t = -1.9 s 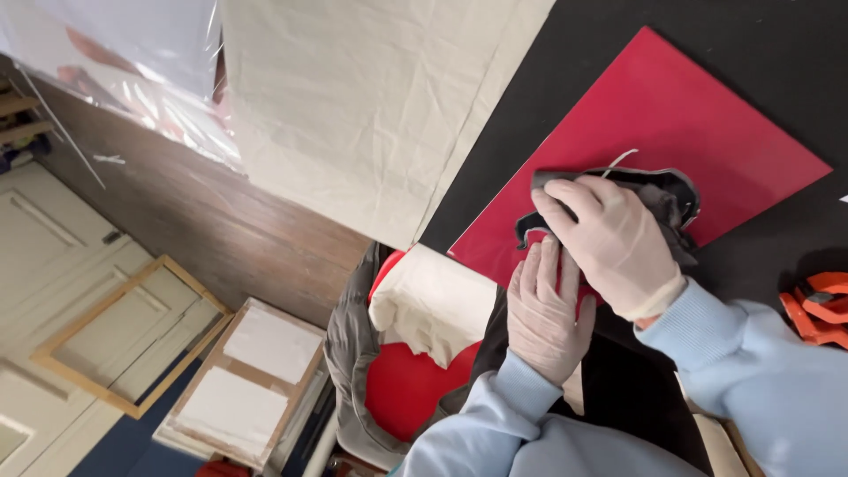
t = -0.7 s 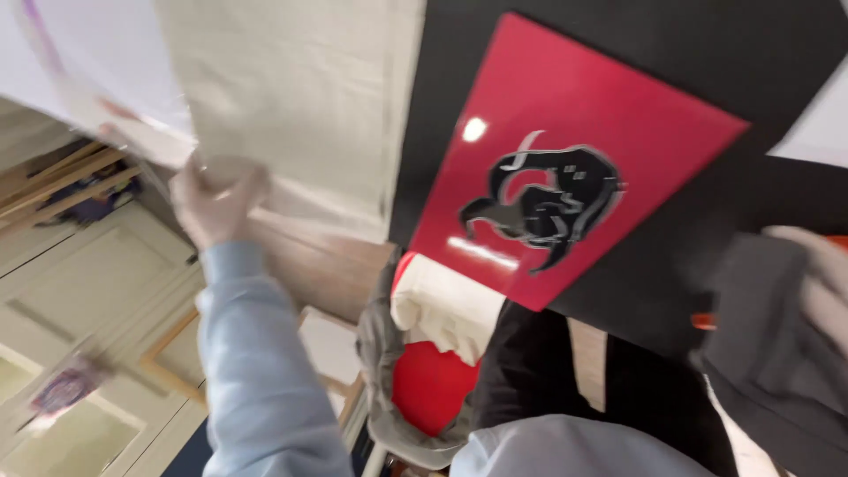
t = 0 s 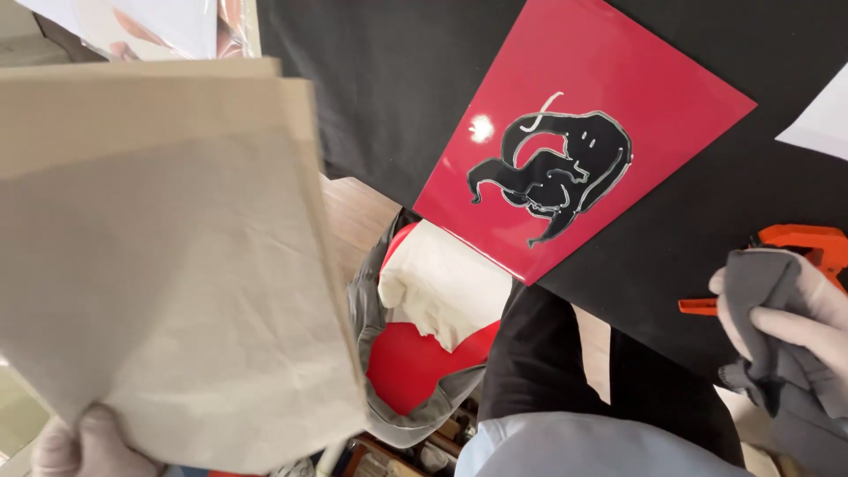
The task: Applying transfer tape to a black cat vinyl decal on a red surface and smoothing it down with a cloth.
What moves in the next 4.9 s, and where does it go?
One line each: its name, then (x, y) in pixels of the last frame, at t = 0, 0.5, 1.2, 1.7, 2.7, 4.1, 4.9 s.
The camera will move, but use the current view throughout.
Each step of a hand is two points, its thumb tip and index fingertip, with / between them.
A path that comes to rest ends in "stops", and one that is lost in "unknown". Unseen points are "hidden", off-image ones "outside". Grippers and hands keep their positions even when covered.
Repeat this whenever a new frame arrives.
dark gray cloth: (784, 342) (770, 281) (489, 187) (434, 151) (430, 161) (448, 128) (434, 66)
folded beige paper sheet: (166, 258) (533, 142) (435, 143) stops
left hand: (97, 406)/(90, 384) (390, 216)/(382, 196) (561, 247)/(540, 202) (555, 250)/(535, 203) (556, 245)/(538, 206) (545, 245)/(522, 201) (509, 224)/(477, 185)
right hand: (755, 319)/(734, 288) (797, 271)/(781, 229) (491, 206)/(462, 191) (440, 141)/(418, 141) (441, 202)/(411, 193) (457, 151)/(441, 143) (468, 43)/(436, 42)

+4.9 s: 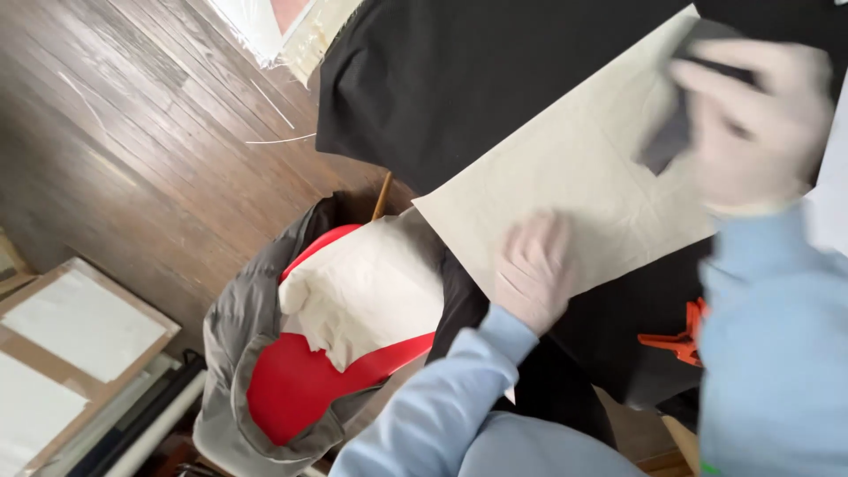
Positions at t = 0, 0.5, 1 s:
dark gray cloth: (693, 95) (810, 184) outside
folded beige paper sheet: (596, 172) (675, 170) (513, 40)
left hand: (566, 257)/(561, 212) (500, 150)/(505, 125) outside

